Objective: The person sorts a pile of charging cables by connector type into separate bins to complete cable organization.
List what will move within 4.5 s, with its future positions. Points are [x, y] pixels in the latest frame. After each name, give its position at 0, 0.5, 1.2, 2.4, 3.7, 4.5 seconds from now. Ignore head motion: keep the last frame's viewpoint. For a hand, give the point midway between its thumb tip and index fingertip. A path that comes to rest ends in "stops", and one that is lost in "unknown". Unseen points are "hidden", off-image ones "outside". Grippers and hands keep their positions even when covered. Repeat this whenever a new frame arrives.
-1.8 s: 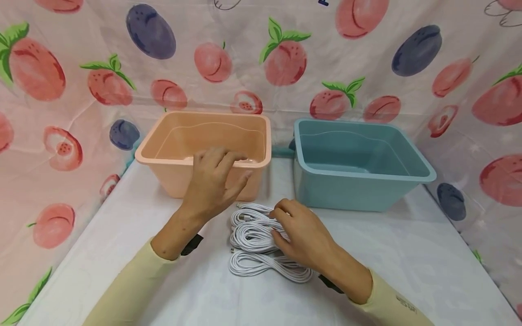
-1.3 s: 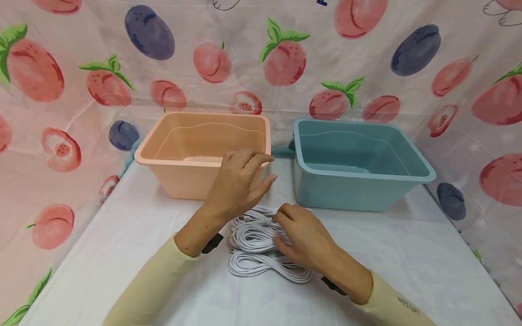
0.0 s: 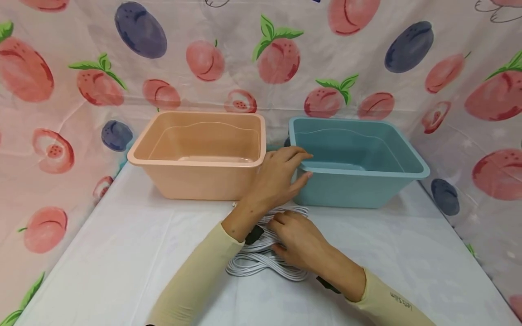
coiled white charging cable: [266, 236] [266, 237] [270, 236] [306, 220] [336, 187] [347, 167]
right hand: [273, 236] [270, 235] [272, 234] [307, 219] [337, 190] [349, 165]

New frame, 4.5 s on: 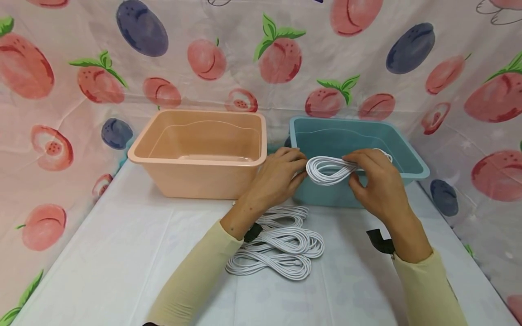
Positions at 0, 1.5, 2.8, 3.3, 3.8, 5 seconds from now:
right hand: [350, 166] [335, 175] [297, 202] [286, 211] [274, 225] [268, 240]

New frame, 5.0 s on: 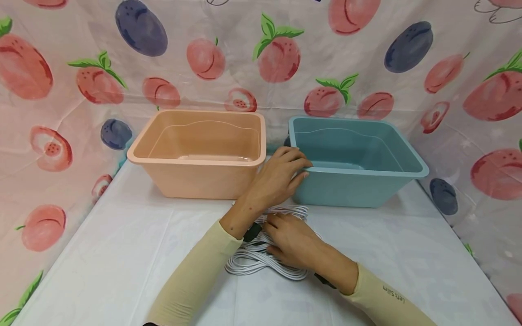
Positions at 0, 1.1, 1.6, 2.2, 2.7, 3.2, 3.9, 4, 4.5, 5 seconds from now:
coiled white charging cable: [273, 235] [283, 232] [303, 216] [315, 204] [320, 197] [331, 191] [355, 168] [356, 166] [366, 159] [367, 158]
right hand: [268, 238] [291, 228] [304, 216] [314, 204] [320, 197] [330, 192] [356, 168] [358, 166] [367, 158] [367, 158]

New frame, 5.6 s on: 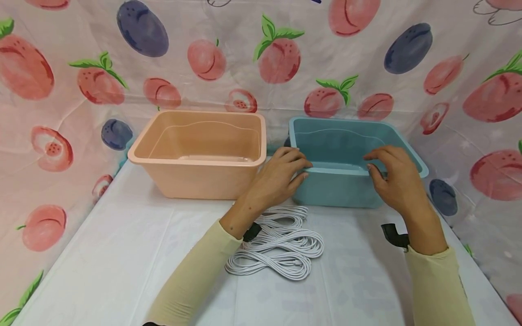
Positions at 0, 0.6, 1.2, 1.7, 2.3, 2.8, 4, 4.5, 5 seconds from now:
right hand: [368, 162] [350, 171] [328, 181] [313, 192] [299, 203] [285, 212] [274, 227] [272, 222] [276, 213]

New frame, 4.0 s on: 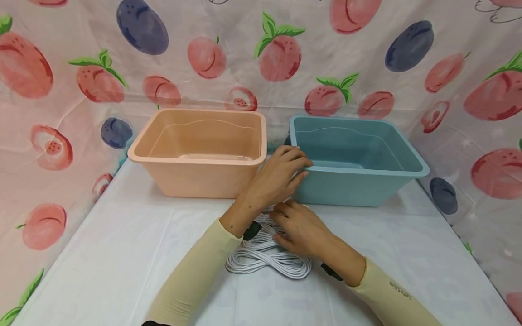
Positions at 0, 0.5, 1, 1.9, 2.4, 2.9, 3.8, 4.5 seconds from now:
coiled white charging cable: [272, 212] [272, 212] [272, 212] [274, 211] [279, 209] [286, 207] [298, 208] [315, 206]
right hand: [274, 225] [272, 221] [277, 212] [282, 208] [289, 201] [299, 199] [317, 201] [336, 195]

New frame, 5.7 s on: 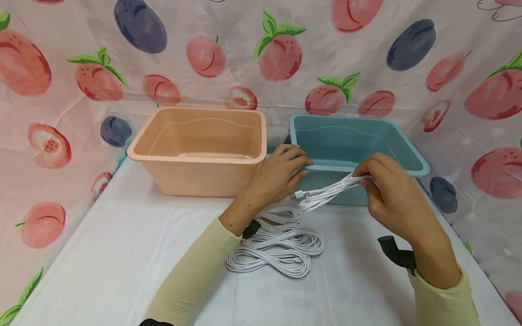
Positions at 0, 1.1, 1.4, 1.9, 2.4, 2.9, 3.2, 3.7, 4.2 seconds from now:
coiled white charging cable: [341, 187] [354, 171] [358, 167] [358, 164] [358, 161] hidden hidden hidden hidden
right hand: [361, 178] [379, 164] [381, 160] [379, 158] [380, 157] [377, 159] [366, 163] [346, 172] [330, 181]

